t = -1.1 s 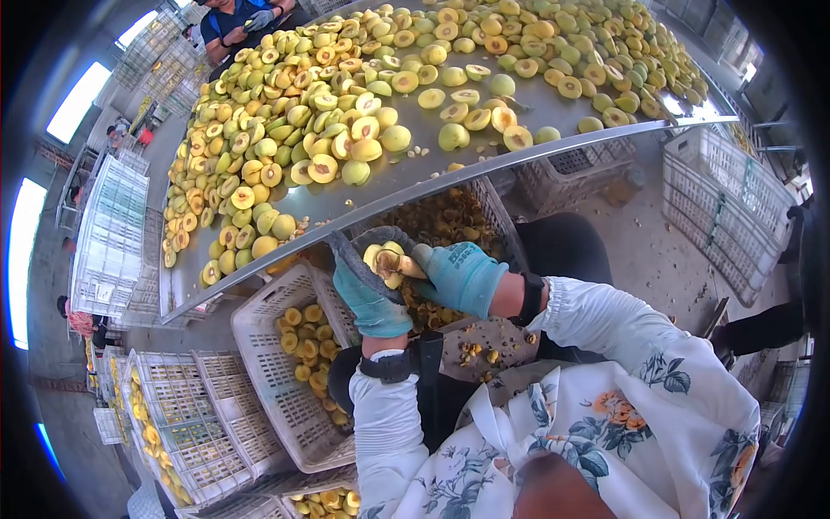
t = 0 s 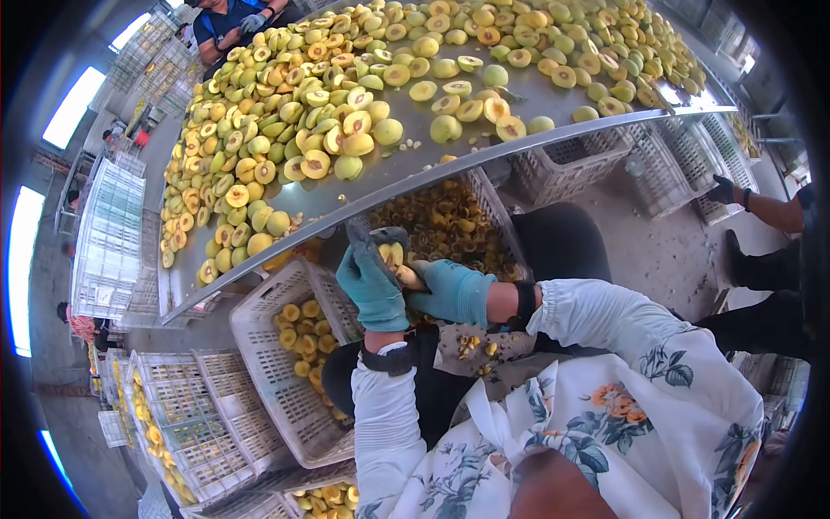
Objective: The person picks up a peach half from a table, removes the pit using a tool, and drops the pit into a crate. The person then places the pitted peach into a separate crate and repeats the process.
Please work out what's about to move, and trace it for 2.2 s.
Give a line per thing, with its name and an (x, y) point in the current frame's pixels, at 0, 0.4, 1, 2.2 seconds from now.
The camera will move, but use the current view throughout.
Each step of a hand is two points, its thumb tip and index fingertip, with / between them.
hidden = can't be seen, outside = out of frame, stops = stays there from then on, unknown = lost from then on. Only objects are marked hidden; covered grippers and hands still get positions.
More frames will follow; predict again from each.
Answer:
yellow peach half: (390, 257) (390, 249) (281, 297) hidden
left hand: (349, 233)/(385, 233) (347, 229)/(380, 222) (265, 282)/(275, 269) (304, 188)/(287, 187)
right hand: (410, 296)/(412, 278) (405, 293)/(400, 285) (445, 292)/(437, 277) (458, 307)/(457, 296)

